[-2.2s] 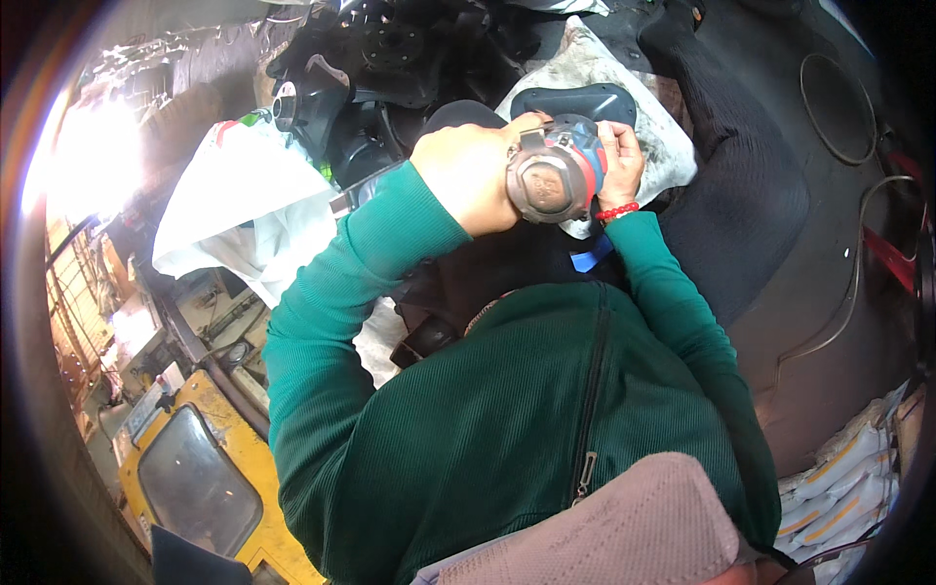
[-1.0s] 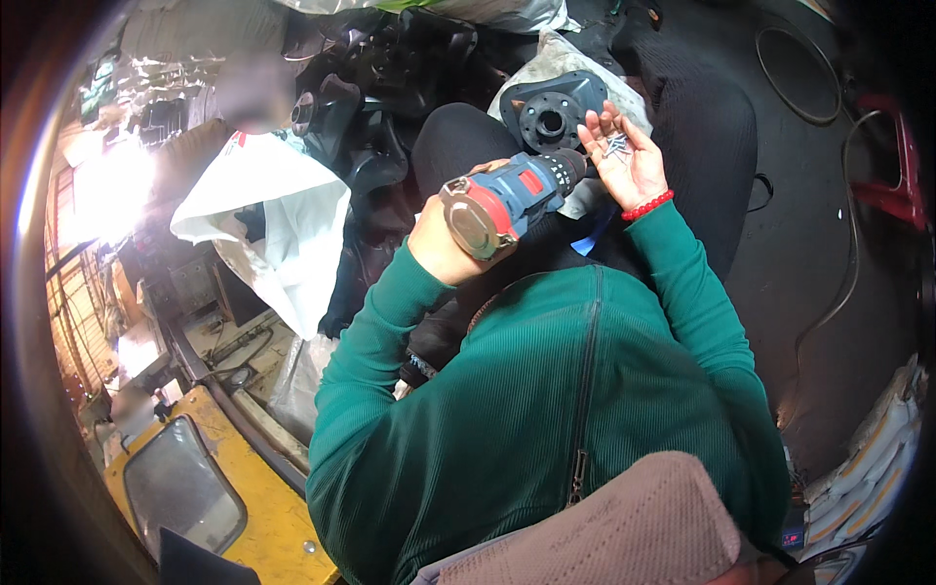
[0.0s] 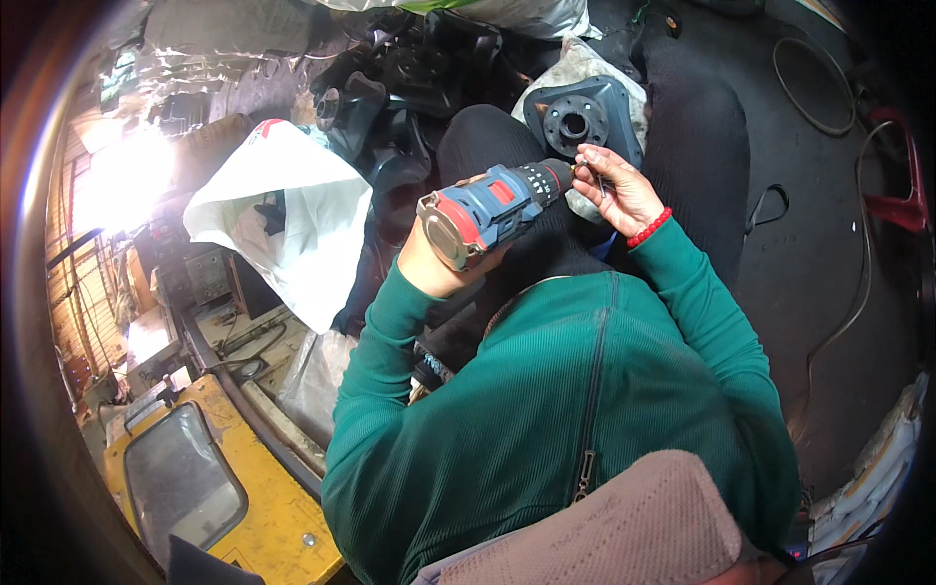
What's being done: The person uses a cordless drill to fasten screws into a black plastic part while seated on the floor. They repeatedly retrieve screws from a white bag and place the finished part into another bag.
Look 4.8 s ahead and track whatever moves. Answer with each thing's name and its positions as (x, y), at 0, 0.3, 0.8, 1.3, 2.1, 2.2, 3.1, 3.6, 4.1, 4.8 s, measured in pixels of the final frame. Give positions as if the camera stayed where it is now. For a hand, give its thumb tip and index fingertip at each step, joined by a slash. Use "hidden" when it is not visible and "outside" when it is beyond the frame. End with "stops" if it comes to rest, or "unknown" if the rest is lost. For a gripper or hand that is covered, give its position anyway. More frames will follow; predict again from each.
blue and red cordless drill: (486, 209) (490, 209) (498, 176) (511, 184) (502, 172) (504, 181) (520, 194) (529, 200) (518, 187) (537, 161)
handful of silver screws: (603, 184) (595, 201) (610, 180) (624, 160) hidden hidden (630, 167) (619, 180) (623, 187) (601, 174)
left hand: (499, 251)/(495, 185) (497, 240)/(494, 188) (498, 207)/(494, 171) (499, 207)/(499, 166) (488, 193)/(489, 160) (488, 201)/(491, 169) (526, 228)/(538, 163) (544, 236)/(542, 174) (527, 217)/(534, 172) (529, 185)/(525, 156)
right hand: (595, 155)/(581, 148) (587, 160)/(568, 168) (610, 145)/(605, 146) (603, 140)/(600, 148) (603, 137)/(599, 147) (604, 138)/(600, 149) (633, 147)/(618, 131) (621, 152)/(608, 139) (625, 155)/(606, 147) (577, 163)/(580, 176)

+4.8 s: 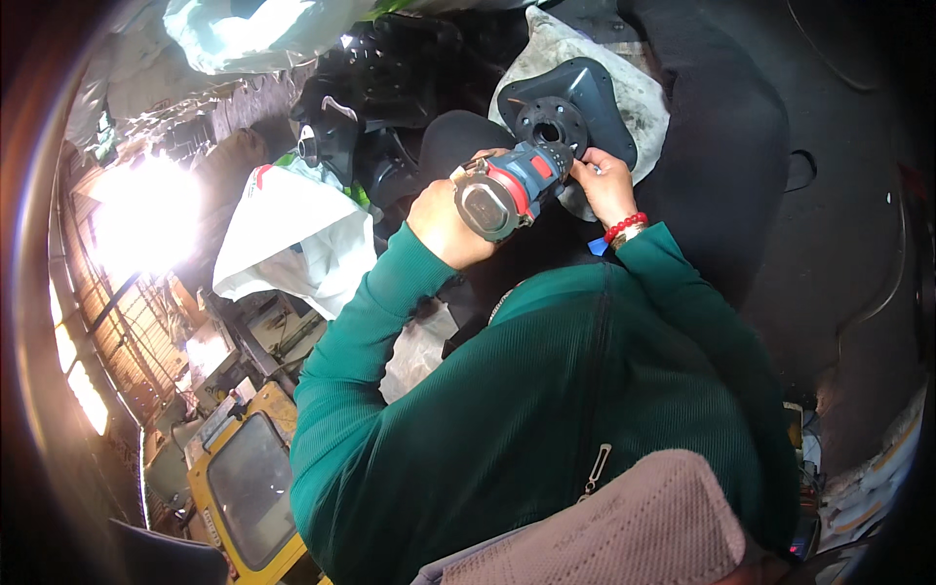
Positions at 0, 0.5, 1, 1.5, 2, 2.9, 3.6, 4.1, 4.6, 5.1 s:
blue and red cordless drill: (510, 184) (524, 190) (529, 274) (526, 274) (522, 261) stops
black plastic horn with flange: (565, 114) (566, 119) (564, 114) (360, 171) (422, 214) hidden hidden hidden hidden hidden
black square plastic horn: hidden hidden hidden hidden hidden (310, 265) (360, 265) (356, 228) (528, 92) (579, 108)
black perforated flange ring: hidden hidden hidden hidden hidden hidden outside outside (647, 62) (544, 124)
left hand: (501, 221)/(494, 187) (512, 231)/(509, 194) (527, 293)/(519, 241) (528, 295)/(522, 259) (315, 249)/(314, 243) (311, 297)/(314, 289) (325, 316)/(335, 318) (315, 290)/(321, 267) (450, 106)/(469, 98) (528, 82)/(542, 85)
right hand: (565, 159)/(571, 170) (566, 162)/(568, 171) (574, 121)/(592, 137) (393, 179)/(398, 165) (425, 196)/(431, 180) outside outside unknown

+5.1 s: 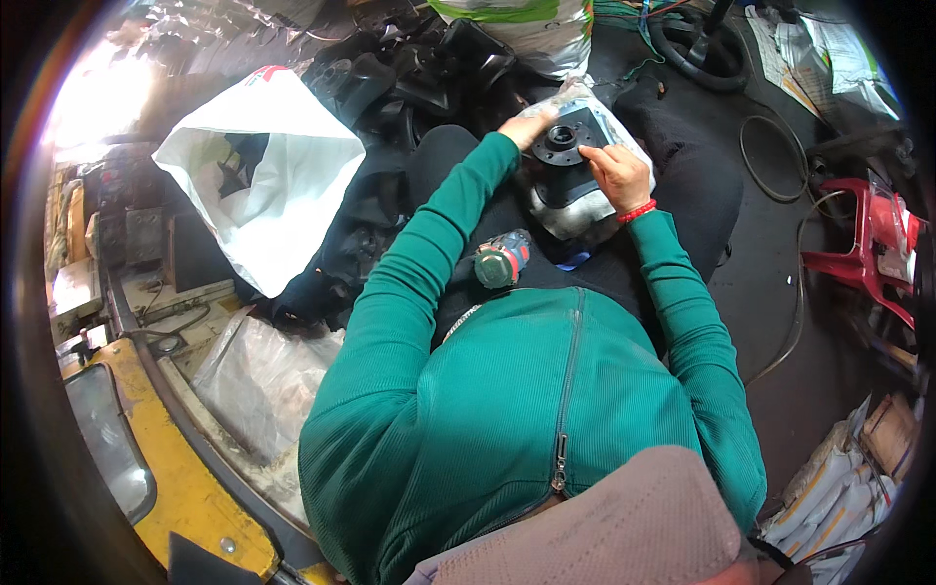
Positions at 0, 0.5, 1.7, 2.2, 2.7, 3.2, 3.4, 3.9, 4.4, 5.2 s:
left hand: (554, 113)/(551, 127) (566, 140)/(544, 123) (547, 152)/(549, 141) (553, 147)/(550, 139) (545, 142)/(544, 135) (538, 133)/(534, 131) (533, 132)/(533, 133) stops
right hand: (595, 161)/(587, 151) (587, 151)/(594, 154) (596, 163)/(580, 162) (584, 145)/(577, 153) (583, 138)/(583, 150) (582, 136)/(580, 146) (577, 137)/(575, 148) (578, 150)/(577, 161) stops

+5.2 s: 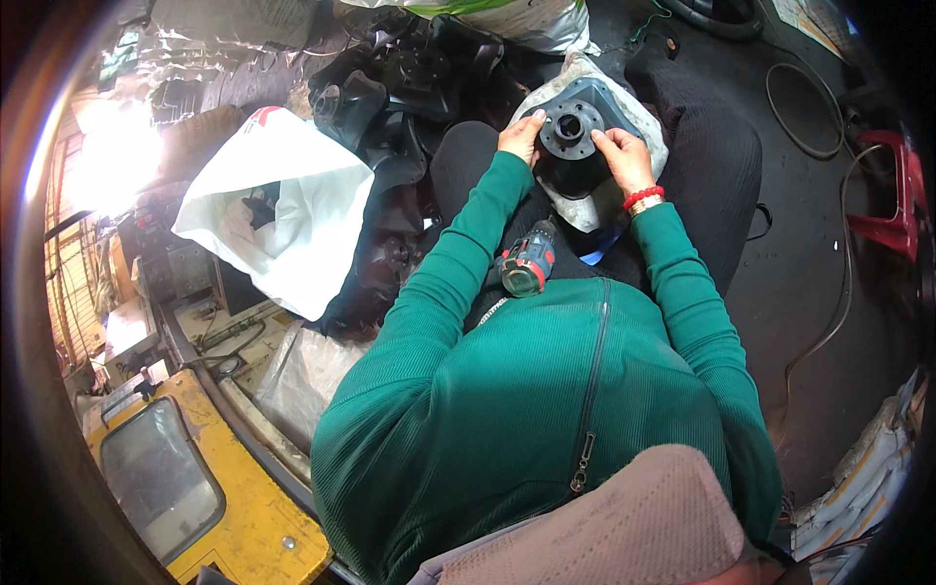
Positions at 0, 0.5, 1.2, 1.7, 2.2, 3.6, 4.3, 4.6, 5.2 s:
blue and red cordless drill: (526, 262) (526, 262) (526, 262) (523, 256) (487, 152) (514, 124) (517, 102) (521, 110) (523, 171)
left hand: (539, 115)/(544, 120) (548, 119)/(554, 122) (545, 121)/(541, 119) (515, 271)/(523, 221) (492, 188)/(483, 143) (485, 159)/(497, 120) (495, 151)/(489, 126) (498, 156)/(497, 129) (515, 207)/(527, 171)
right hand: (591, 134)/(598, 150) (602, 134)/(608, 146) (600, 129)/(606, 131) (597, 130)/(606, 133) (595, 134)/(606, 137) (588, 134)/(598, 139) (591, 142)/(600, 148) (592, 148)/(598, 154) (634, 149)/(607, 140)

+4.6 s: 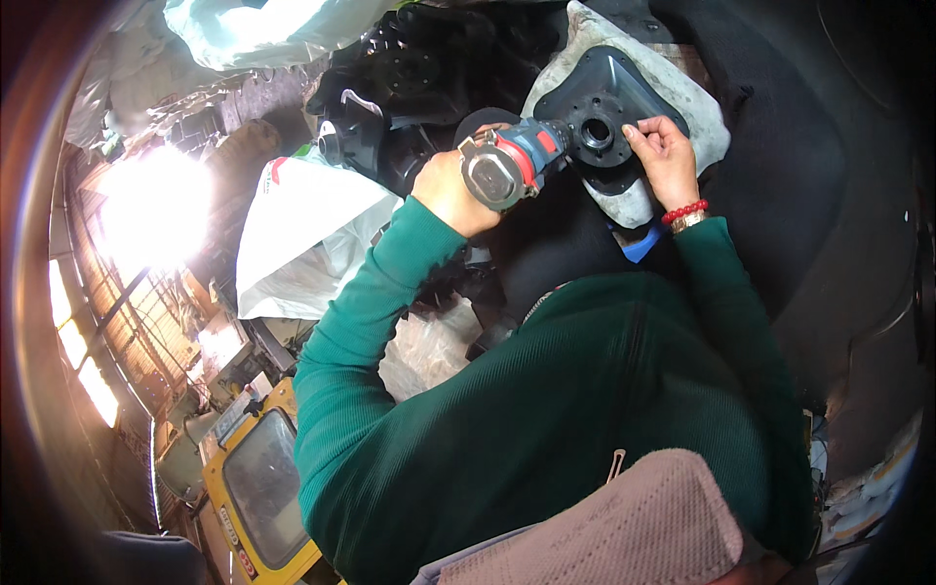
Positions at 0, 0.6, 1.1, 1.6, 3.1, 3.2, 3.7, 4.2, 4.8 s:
blue and red cordless drill: (512, 159) (518, 214) (546, 220) (523, 204) (553, 158) (547, 140) (555, 87) (563, 127) (542, 175)
black square plastic horn: (605, 117) (605, 117) (605, 117) (605, 117) (615, 106) (616, 108) (624, 111) (621, 107) (610, 108)
handful of silver screws: hidden (663, 179) (652, 195) (651, 206) hidden hidden hidden hidden hidden
left hand: (508, 190)/(502, 155) (531, 261)/(534, 231) (558, 281)/(559, 233) (538, 272)/(533, 221) (547, 190)/(550, 145) (545, 178)/(550, 136) (540, 151)/(550, 109) (546, 173)/(548, 137) (542, 216)/(540, 172)
right hand: (624, 131)/(634, 133) (672, 143)/(639, 131) (667, 154)/(624, 138) (652, 161)/(626, 165) (610, 148)/(611, 153) (610, 147)/(610, 151) (608, 145)/(610, 143) (607, 149)/(612, 142) (603, 152)/(612, 143)

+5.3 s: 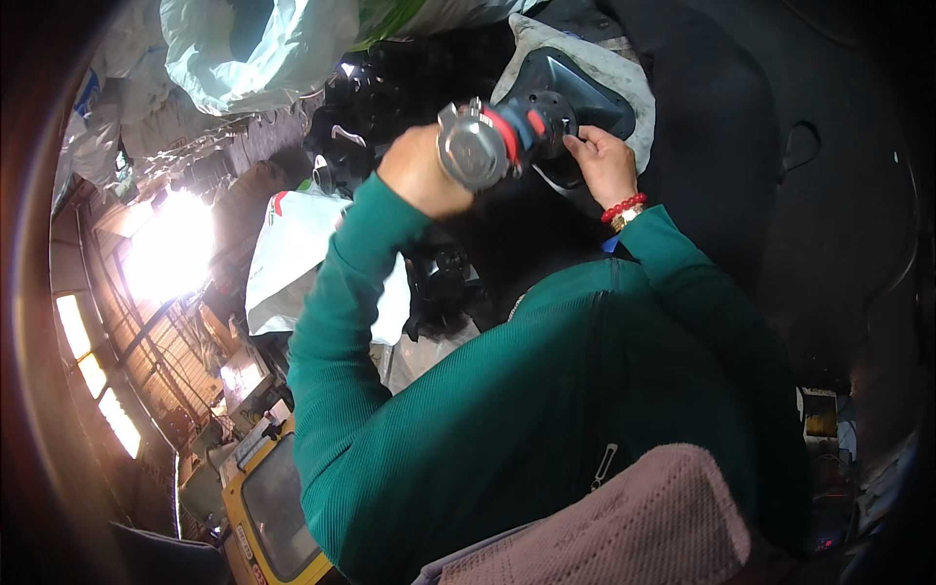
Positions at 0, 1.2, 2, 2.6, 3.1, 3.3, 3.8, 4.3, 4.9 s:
blue and red cordless drill: (491, 140) (507, 174) (506, 152) (493, 102) (477, 152) (486, 157) (514, 152) (519, 167) (500, 218)
black square plastic horn: (570, 105) (556, 112) (562, 103) (568, 116) (559, 114) (561, 114) (561, 107) (556, 110) (542, 119)
black perforated flange ring: (548, 123) (542, 125) (551, 119) (541, 136) (543, 133) (544, 130) (549, 123) (543, 127) (523, 149)
left hand: (477, 166)/(483, 135) (494, 206)/(490, 160) (494, 194)/(486, 161) (484, 150)/(482, 117) (484, 192)/(481, 157) (487, 199)/(481, 166) (490, 186)/(487, 151) (506, 194)/(507, 142) (519, 248)/(502, 206)
right hand: (564, 142)/(575, 139) (571, 100)/(585, 122) (575, 101)/(575, 114) (570, 103)/(577, 115) (571, 100)/(582, 115) (573, 99)/(586, 116) (571, 101)/(581, 117) (566, 108)/(577, 123) (613, 120)/(598, 88)

